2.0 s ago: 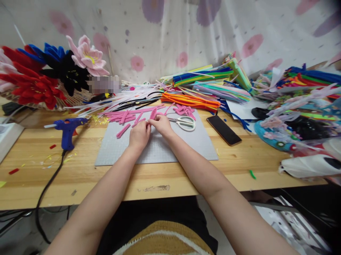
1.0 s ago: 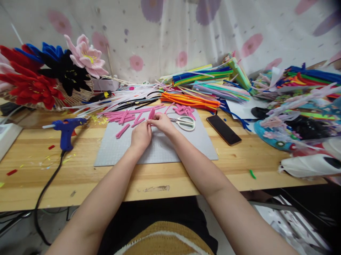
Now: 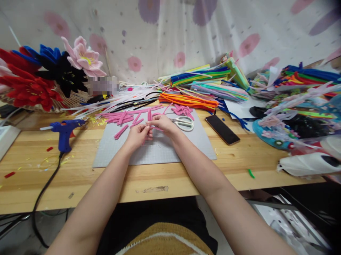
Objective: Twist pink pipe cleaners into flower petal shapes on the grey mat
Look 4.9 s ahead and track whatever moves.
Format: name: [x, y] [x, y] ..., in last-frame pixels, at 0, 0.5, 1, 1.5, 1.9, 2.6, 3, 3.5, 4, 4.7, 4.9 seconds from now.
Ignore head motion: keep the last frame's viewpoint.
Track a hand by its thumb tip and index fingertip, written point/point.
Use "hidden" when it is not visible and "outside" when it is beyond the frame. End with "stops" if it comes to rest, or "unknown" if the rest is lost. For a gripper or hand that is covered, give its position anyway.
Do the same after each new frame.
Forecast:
pink pipe cleaner petal: [149, 122] [142, 123] [143, 127] [144, 126] [145, 128] [135, 124] [141, 124] [140, 123] [137, 123] [143, 126] [142, 124]
left hand: [152, 126]/[152, 130] [145, 123]/[148, 128] [147, 121]/[148, 126] [145, 126]/[146, 127] [150, 127]/[148, 127] [137, 119]/[134, 121] [143, 122]/[138, 124] [144, 122]/[141, 125] [138, 119]/[135, 121] [147, 125]/[142, 128] [145, 122]/[141, 124]
right hand: [145, 123]/[154, 124] [145, 125]/[147, 125] [147, 125]/[149, 126] [149, 123]/[151, 124] [150, 125]/[152, 125] [137, 126]/[137, 130] [143, 123]/[146, 128] [147, 119]/[148, 122] [139, 122]/[138, 127] [143, 126]/[148, 128] [141, 121]/[146, 125]

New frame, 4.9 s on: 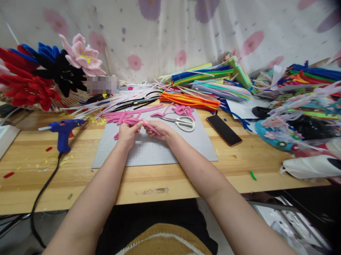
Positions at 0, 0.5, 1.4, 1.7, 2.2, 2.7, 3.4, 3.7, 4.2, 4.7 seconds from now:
pink pipe cleaner petal: [142, 124] [139, 122] [137, 123] [137, 123] [140, 123] [141, 124] [148, 125] [148, 124] [148, 121] [146, 117]
left hand: [145, 122]/[140, 124] [140, 119]/[138, 121] [138, 119]/[134, 123] [140, 121]/[137, 123] [143, 122]/[138, 125] [145, 122]/[140, 118] [151, 127]/[150, 131] [152, 125]/[149, 129] [151, 122]/[149, 127] [149, 120]/[149, 122]
right hand: [141, 122]/[146, 125] [141, 121]/[141, 121] [142, 127]/[145, 113] [140, 127]/[142, 124] [141, 123]/[144, 125] [141, 127]/[146, 129] [145, 120]/[151, 121] [144, 117]/[150, 119] [144, 116]/[152, 121] [147, 113]/[147, 122]

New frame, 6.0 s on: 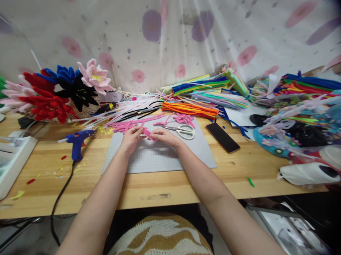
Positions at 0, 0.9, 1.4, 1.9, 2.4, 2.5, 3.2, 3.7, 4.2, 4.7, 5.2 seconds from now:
pink pipe cleaner petal: [148, 133] [149, 133] [148, 131] [148, 129] [149, 128] [148, 128] [153, 127] stops
left hand: [145, 128]/[144, 128] [147, 126]/[147, 129] [153, 128]/[149, 130] [152, 126]/[149, 128] [154, 125]/[150, 127] [154, 125]/[150, 127] [157, 125]/[153, 128] [155, 127]/[154, 127] stops
right hand: [149, 136]/[150, 140] [148, 136]/[151, 140] [150, 136]/[152, 140] [150, 135]/[150, 136] [151, 132]/[150, 133] [150, 131]/[150, 133] [152, 132]/[154, 134] [154, 129]/[155, 133] stops

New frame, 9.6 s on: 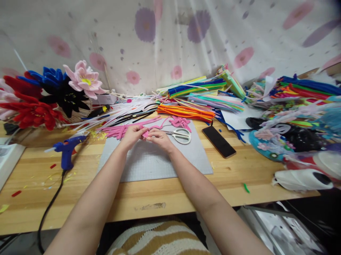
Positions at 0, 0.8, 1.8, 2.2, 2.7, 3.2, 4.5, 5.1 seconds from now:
pink pipe cleaner petal: [145, 134] [145, 136] [150, 133] [152, 132] [154, 132] [153, 132] [145, 136] [148, 129]
left hand: [151, 129]/[148, 133] [142, 129]/[135, 135] [144, 129]/[141, 136] [146, 131]/[149, 139] [151, 137]/[149, 142] [147, 134]/[148, 141] [144, 131]/[141, 138] [144, 129]/[144, 134]
right hand: [145, 139]/[145, 139] [151, 138]/[150, 142] [154, 127]/[161, 122] [148, 130]/[151, 134] [147, 133]/[153, 136] [148, 133]/[152, 136] [148, 142]/[150, 144] [154, 128]/[152, 131]

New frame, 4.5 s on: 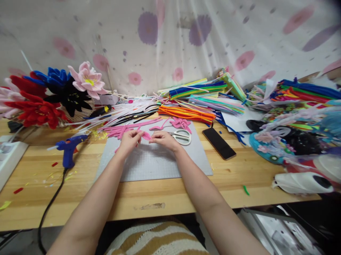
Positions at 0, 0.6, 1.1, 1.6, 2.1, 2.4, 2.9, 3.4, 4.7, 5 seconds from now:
pink pipe cleaner petal: [146, 136] [149, 129] [148, 130] [148, 130] [147, 128] [145, 130] [144, 132] [144, 131] [151, 130] [151, 130]
left hand: [145, 131]/[142, 138] [145, 129]/[145, 134] [147, 127]/[148, 127] [150, 125]/[151, 124] [148, 120]/[150, 121] [147, 121]/[146, 125] [147, 125]/[146, 129] [148, 128]/[146, 130] [147, 127]/[147, 129] [149, 127]/[149, 130]
right hand: [149, 142]/[151, 144] [154, 129]/[152, 132] [150, 131]/[149, 134] [148, 132]/[147, 134] [150, 131]/[148, 133] [146, 135]/[145, 135] [145, 137]/[144, 137] [145, 136]/[144, 136] [154, 134]/[155, 133] [152, 137]/[154, 134]

